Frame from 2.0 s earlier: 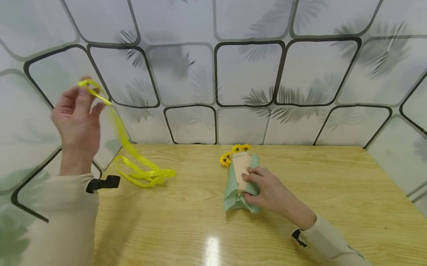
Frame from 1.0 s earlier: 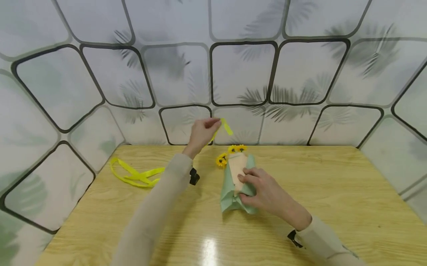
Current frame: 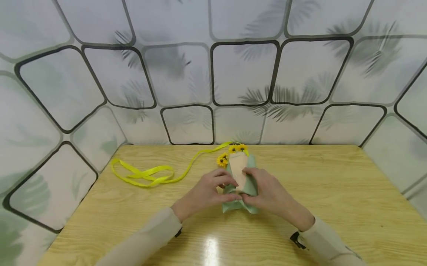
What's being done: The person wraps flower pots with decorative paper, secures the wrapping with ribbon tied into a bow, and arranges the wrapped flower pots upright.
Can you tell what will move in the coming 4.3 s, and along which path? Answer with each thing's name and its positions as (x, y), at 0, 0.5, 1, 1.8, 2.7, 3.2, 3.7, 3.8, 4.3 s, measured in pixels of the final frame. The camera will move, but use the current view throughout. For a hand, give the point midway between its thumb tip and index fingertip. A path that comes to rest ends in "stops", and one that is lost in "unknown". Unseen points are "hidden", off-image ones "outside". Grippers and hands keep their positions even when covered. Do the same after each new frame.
yellow ribbon: (145, 176) (145, 176) (145, 176) (147, 175) (174, 167) (182, 163) (183, 163) (185, 163) (192, 163)
right hand: (242, 183) (252, 187) (248, 186) (251, 161) (319, 170) (316, 167) (281, 167) (283, 168) (257, 175)

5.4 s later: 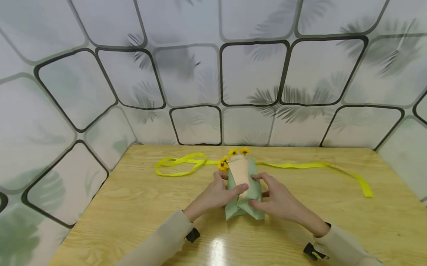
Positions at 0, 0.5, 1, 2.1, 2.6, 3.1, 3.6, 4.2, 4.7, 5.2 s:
sunflower bouquet wrapped in green paper: (242, 184) (243, 188) (243, 167) (240, 159) (240, 166) (242, 177) (242, 174) (245, 175) (242, 175) (240, 174)
left hand: (234, 180) (236, 183) (236, 168) (234, 157) (235, 165) (236, 175) (236, 172) stops
right hand: (249, 190) (252, 196) (251, 178) (245, 161) (246, 170) (248, 180) (248, 175) (249, 175) (246, 181) (244, 182)

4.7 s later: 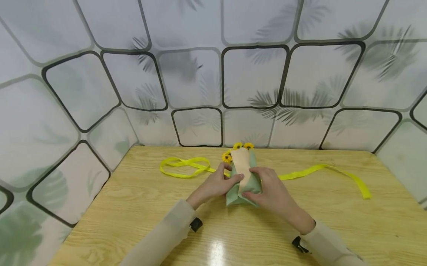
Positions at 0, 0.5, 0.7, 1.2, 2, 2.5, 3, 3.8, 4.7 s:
yellow ribbon: (206, 168) (206, 168) (206, 168) (206, 168) (206, 168) (199, 167) (201, 166) (205, 166) (229, 172)
left hand: (237, 173) (235, 172) (236, 172) (236, 172) (193, 177) (158, 136) unknown

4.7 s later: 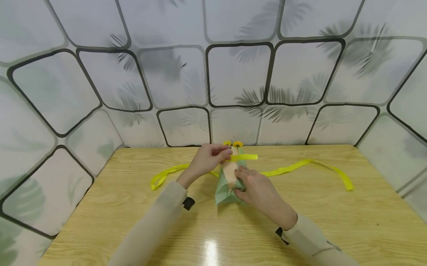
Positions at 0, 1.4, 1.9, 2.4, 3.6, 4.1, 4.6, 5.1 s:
yellow ribbon: (213, 173) (227, 163) (229, 165) (233, 165) (240, 167) stops
left hand: (230, 150) (230, 184) (236, 184) stops
right hand: (235, 182) (238, 172) (241, 167) (243, 168) (291, 172) (264, 169) (256, 171) (297, 175)

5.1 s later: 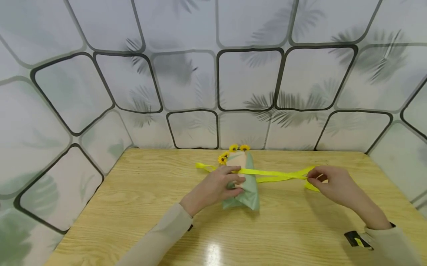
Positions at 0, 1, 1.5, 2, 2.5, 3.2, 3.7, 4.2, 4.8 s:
yellow ribbon: (250, 171) (262, 177) (266, 179) (266, 179) (264, 179) (256, 172) (238, 162) stops
left hand: (243, 187) (243, 187) (243, 187) (243, 186) (244, 186) (244, 187) (244, 186) (240, 184) (226, 154)

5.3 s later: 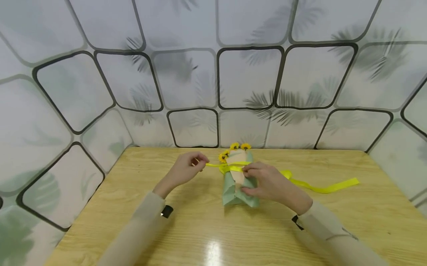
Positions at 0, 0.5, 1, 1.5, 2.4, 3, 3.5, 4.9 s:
left hand: (207, 161) (165, 174) (157, 174) (221, 161) (198, 173) (187, 174) (184, 176) (235, 169)
right hand: (244, 184) (243, 186) (243, 186) (243, 186) (243, 184) (243, 184) (244, 185) (248, 175)

